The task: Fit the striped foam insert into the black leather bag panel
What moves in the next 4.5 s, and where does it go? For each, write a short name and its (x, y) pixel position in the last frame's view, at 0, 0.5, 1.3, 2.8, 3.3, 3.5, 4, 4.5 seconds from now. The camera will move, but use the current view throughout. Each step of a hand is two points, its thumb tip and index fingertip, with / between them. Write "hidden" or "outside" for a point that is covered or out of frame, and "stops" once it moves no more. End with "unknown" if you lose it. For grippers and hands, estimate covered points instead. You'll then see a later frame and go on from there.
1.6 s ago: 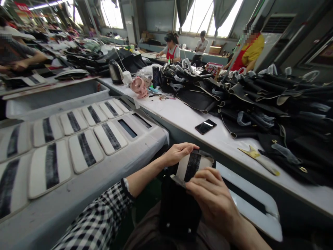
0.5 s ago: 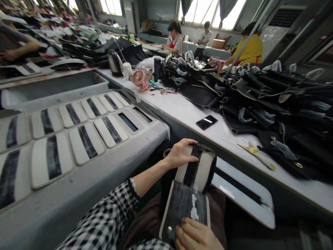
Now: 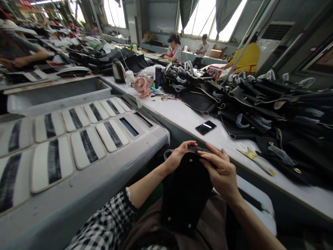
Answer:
black leather bag with studded base: (186, 189) (186, 187) (194, 185) (195, 176) (193, 176) (192, 176) (181, 166) (157, 171)
left hand: (186, 144)/(196, 143) (194, 160)/(192, 143) (189, 158)/(188, 152) (192, 141)/(193, 146) (193, 144)/(191, 148) (199, 153)/(202, 148) (196, 154)/(197, 153) (141, 156)/(141, 145)
right hand: (202, 159)/(199, 158) (200, 154)/(198, 152) (219, 157)/(221, 158) (211, 168)/(208, 171) (207, 168)/(205, 171) (204, 166)/(203, 171) (195, 177)/(196, 169) (195, 176)/(190, 170)

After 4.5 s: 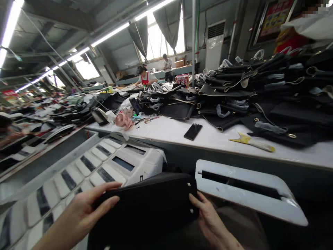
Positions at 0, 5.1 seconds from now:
black leather bag panel with wrapped handle: (275, 130) (288, 120)
right hand: (190, 193)/(187, 187) (306, 151)/(298, 137)

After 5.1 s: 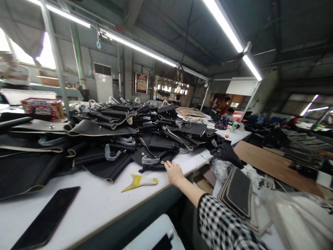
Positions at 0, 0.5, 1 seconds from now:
black leather bag panel with wrapped handle: (156, 157) (152, 156) (163, 140)
right hand: (170, 173)/(165, 164) (159, 164)/(157, 161) (163, 125)/(166, 124)

